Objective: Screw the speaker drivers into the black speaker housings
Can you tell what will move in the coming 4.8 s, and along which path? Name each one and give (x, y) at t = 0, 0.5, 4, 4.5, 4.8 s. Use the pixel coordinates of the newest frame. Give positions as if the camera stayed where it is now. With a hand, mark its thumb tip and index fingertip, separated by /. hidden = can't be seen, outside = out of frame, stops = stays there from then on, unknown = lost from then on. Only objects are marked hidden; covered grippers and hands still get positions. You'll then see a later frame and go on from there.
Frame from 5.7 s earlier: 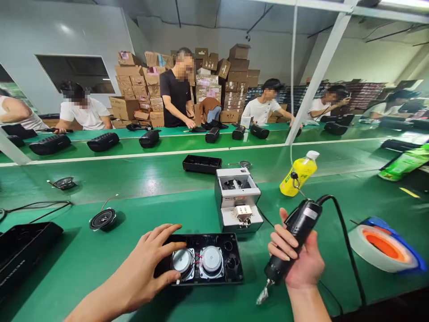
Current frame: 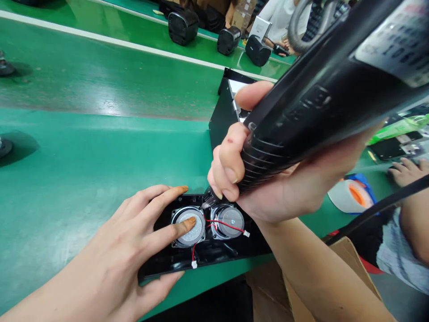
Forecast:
black speaker housing with two drivers: (204, 233) (206, 233) hidden (209, 226) (212, 228)

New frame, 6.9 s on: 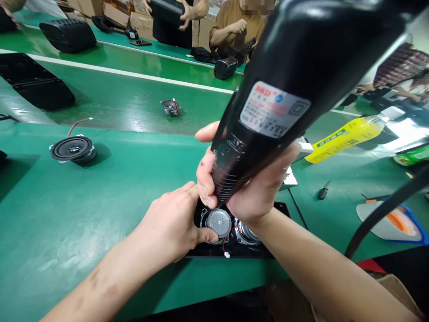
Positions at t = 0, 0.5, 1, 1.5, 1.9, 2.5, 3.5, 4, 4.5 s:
black electric screwdriver: (268, 112) (259, 113) (259, 111) (259, 118) (248, 124) (253, 124) outside hidden hidden
right hand: (271, 120)/(200, 138) (290, 105)/(203, 119) unknown

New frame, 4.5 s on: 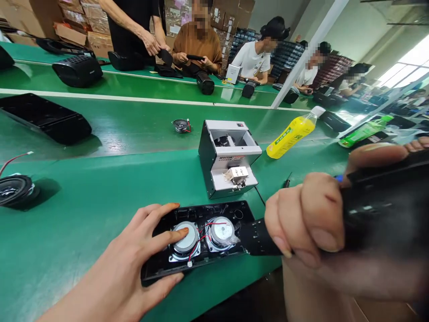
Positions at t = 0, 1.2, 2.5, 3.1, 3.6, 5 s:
black electric screwdriver: hidden (267, 194) (266, 268) (262, 264) (372, 148) (402, 129)
left hand: (173, 262)/(187, 234) (174, 265)/(189, 238) (176, 278)/(187, 247) (173, 279)/(187, 249) (155, 275)/(176, 239) (165, 275)/(175, 242)

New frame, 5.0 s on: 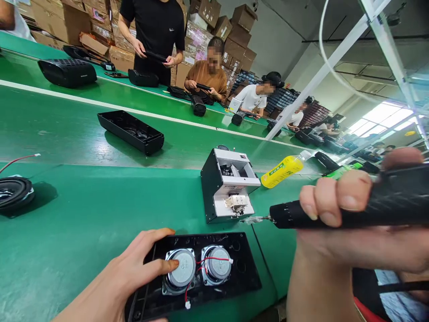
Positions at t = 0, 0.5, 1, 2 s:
black electric screwdriver: (369, 204) (290, 235) (207, 267) (211, 262)
left hand: (157, 309)/(173, 269) outside/(177, 276) outside/(177, 278) outside/(179, 277)

